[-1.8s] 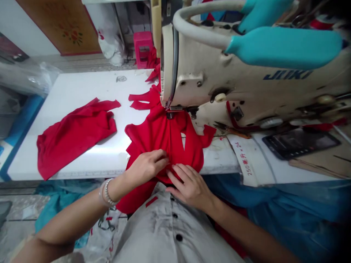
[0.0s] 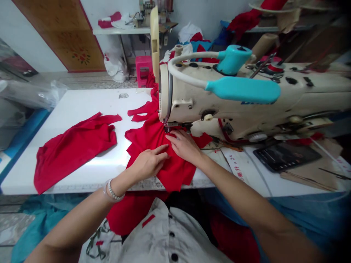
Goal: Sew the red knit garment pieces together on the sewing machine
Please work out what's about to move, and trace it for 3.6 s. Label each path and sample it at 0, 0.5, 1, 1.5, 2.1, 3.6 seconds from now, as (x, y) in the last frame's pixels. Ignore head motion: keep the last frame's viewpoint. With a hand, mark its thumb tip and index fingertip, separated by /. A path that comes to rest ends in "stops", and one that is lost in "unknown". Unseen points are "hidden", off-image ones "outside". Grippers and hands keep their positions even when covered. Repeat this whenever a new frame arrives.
red knit garment: (162, 150) (162, 144) (158, 135) (162, 142) (162, 139) (149, 105)
left hand: (162, 160)/(168, 158) (160, 143)/(167, 142) (156, 127)/(159, 123) (166, 147)/(166, 139) (165, 144)/(167, 138) unknown
right hand: (173, 141)/(166, 135) (170, 160)/(167, 152) (164, 149)/(163, 149) (176, 145)/(168, 139) (279, 139)/(271, 136) (182, 166)/(178, 163)

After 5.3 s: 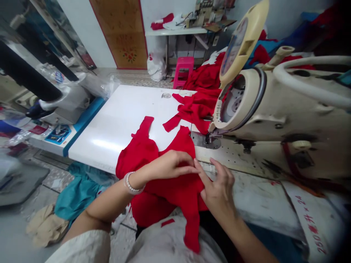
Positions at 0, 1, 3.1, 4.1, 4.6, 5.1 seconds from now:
red knit garment panel: (165, 175) (210, 193) (195, 172) stops
small red knit fabric piece: hidden hidden hidden hidden (190, 250) (201, 253)
left hand: (199, 183)/(197, 183) (165, 165)/(170, 137) unknown
right hand: (206, 178)/(198, 163) (291, 226)/(267, 207) unknown

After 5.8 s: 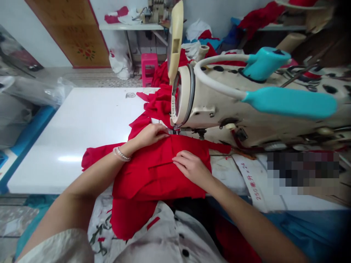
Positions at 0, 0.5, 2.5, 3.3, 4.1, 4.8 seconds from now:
red knit garment panel: (162, 172) (162, 169) (170, 152) (172, 166) (171, 164) (168, 161)
right hand: (175, 160)/(170, 161) (176, 160)/(169, 162) (285, 153)/(279, 151) (184, 139)/(181, 135) (182, 150)/(175, 148) (198, 153)/(184, 150)

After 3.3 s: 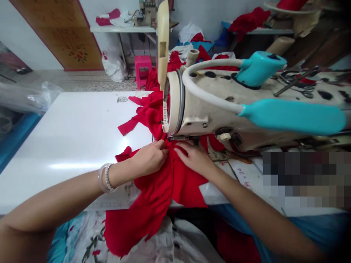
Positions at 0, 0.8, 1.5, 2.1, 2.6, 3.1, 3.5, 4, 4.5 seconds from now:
red knit garment panel: (167, 175) (166, 173) (163, 170) (165, 178) (165, 174) (165, 173) (166, 173) (170, 172) (169, 166)
right hand: (179, 146)/(176, 141) (177, 158)/(170, 156) (194, 160)/(180, 158) (160, 246)/(158, 225) (181, 208)/(179, 193) (187, 210)/(180, 201) (187, 205)/(181, 196) (199, 164)/(189, 162) unknown

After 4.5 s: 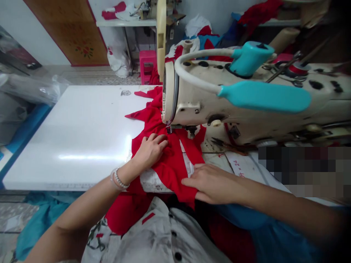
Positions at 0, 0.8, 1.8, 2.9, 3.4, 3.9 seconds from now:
left hand: (163, 148)/(167, 143) (169, 163)/(168, 158) (168, 171)/(169, 167) (154, 147)/(155, 147) (163, 152)/(159, 152) (168, 160)/(168, 158)

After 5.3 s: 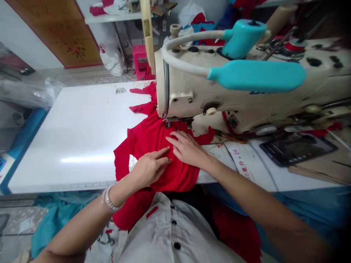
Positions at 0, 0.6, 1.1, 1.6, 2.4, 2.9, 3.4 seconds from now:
red knit garment panel: (159, 153) (161, 146) (159, 140) (163, 141) (167, 139) (167, 138) (144, 111)
left hand: (164, 163)/(171, 161) (163, 144)/(168, 141) (160, 126)/(163, 125) (166, 140)/(164, 134) (167, 136)/(167, 131) (160, 135)/(158, 132) (146, 142)/(149, 129)
right hand: (175, 144)/(166, 137) (173, 157)/(170, 146) (165, 149)/(163, 140) (173, 136)/(169, 130) (294, 135)/(293, 116) (226, 147)/(219, 133) (180, 130)/(180, 119)

